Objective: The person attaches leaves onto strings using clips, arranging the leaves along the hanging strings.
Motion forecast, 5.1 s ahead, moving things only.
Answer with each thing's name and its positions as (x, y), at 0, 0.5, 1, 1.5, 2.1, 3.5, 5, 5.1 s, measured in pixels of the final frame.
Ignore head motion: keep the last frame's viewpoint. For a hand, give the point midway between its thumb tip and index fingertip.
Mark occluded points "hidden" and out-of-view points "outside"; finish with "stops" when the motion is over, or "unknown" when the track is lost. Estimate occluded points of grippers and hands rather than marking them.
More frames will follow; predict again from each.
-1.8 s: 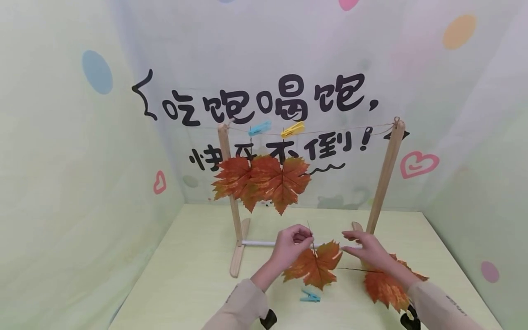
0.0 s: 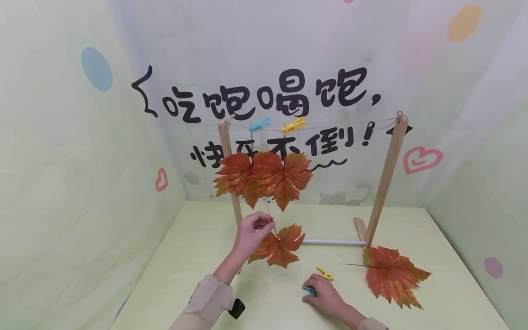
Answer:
small orange maple leaf: (279, 246) (278, 249) (283, 245) (296, 234) (303, 219) (325, 186) stops
blue clothespin: (310, 291) (312, 292) (317, 285) (325, 264) (332, 210) (350, 126) (337, 118) (336, 118)
left hand: (265, 221) (266, 225) (271, 220) (285, 207) (295, 191) (315, 146) stops
right hand: (293, 292) (295, 294) (301, 287) (309, 262) (319, 210) (346, 123) (332, 111) (330, 113)

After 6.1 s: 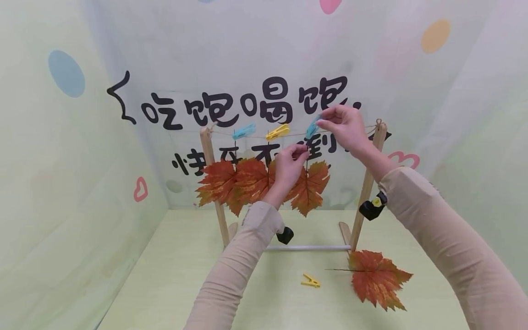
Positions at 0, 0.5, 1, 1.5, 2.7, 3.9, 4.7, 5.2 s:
left hand: (300, 150) (299, 149) (299, 148) (299, 149) (295, 152) (315, 205) (325, 233) (326, 256)
right hand: (309, 120) (308, 119) (309, 117) (309, 118) (326, 123) (340, 192) (350, 220) (352, 229)

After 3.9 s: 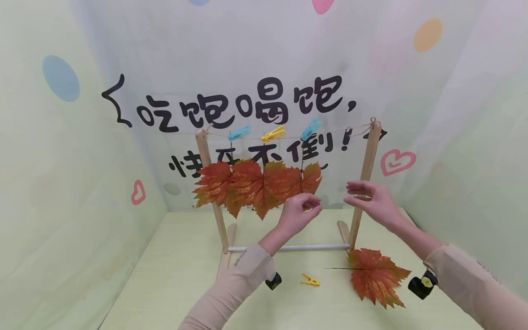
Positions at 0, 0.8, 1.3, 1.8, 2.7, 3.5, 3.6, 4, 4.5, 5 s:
large orange maple leaf: (375, 275) (375, 275) (375, 275) (375, 275) (374, 275) (357, 263) (353, 260) (328, 258) (278, 253) (256, 257)
left hand: (312, 204) (323, 232) (324, 255) (326, 266) (327, 271) (323, 241) (320, 237) (302, 228) (258, 226) (233, 232)
right hand: (336, 191) (346, 219) (349, 227) (349, 234) (352, 242) (349, 232) (349, 228) (345, 220) (333, 234) (310, 252)

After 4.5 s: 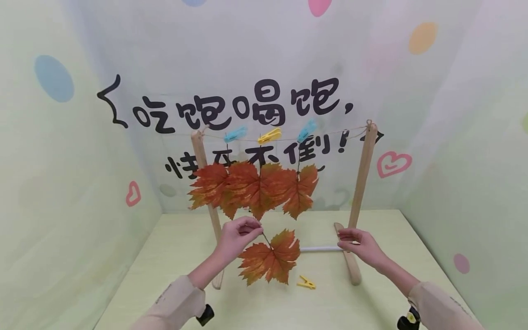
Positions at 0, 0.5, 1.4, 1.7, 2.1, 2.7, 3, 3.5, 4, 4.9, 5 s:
large orange maple leaf: (271, 257) (249, 261) (252, 273) (251, 274) (247, 271) (256, 273) (265, 275) (283, 268) (304, 246) (318, 217) (320, 213)
yellow clothespin: (306, 283) (306, 283) (303, 276) (303, 277) (303, 279) (315, 273) (323, 264) (329, 246) (341, 213) (349, 178) (349, 174)
left hand: (254, 228) (229, 234) (226, 248) (227, 248) (229, 246) (244, 243) (255, 240) (272, 230) (295, 210) (310, 180) (311, 177)
right hand: (329, 237) (306, 254) (290, 277) (289, 281) (290, 282) (302, 273) (309, 263) (316, 246) (326, 213) (337, 180) (337, 175)

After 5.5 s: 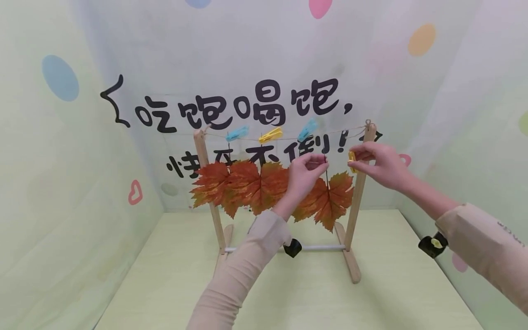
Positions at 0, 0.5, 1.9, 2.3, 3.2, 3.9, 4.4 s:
large orange maple leaf: (328, 198) (331, 191) (331, 184) (332, 184) (331, 180) (327, 179) (328, 185)
yellow clothespin: (352, 160) (351, 146) (345, 120) (343, 121) (340, 123) stops
left hand: (318, 161) (322, 149) stops
right hand: (340, 159) (340, 145) (340, 114) (339, 115) stops

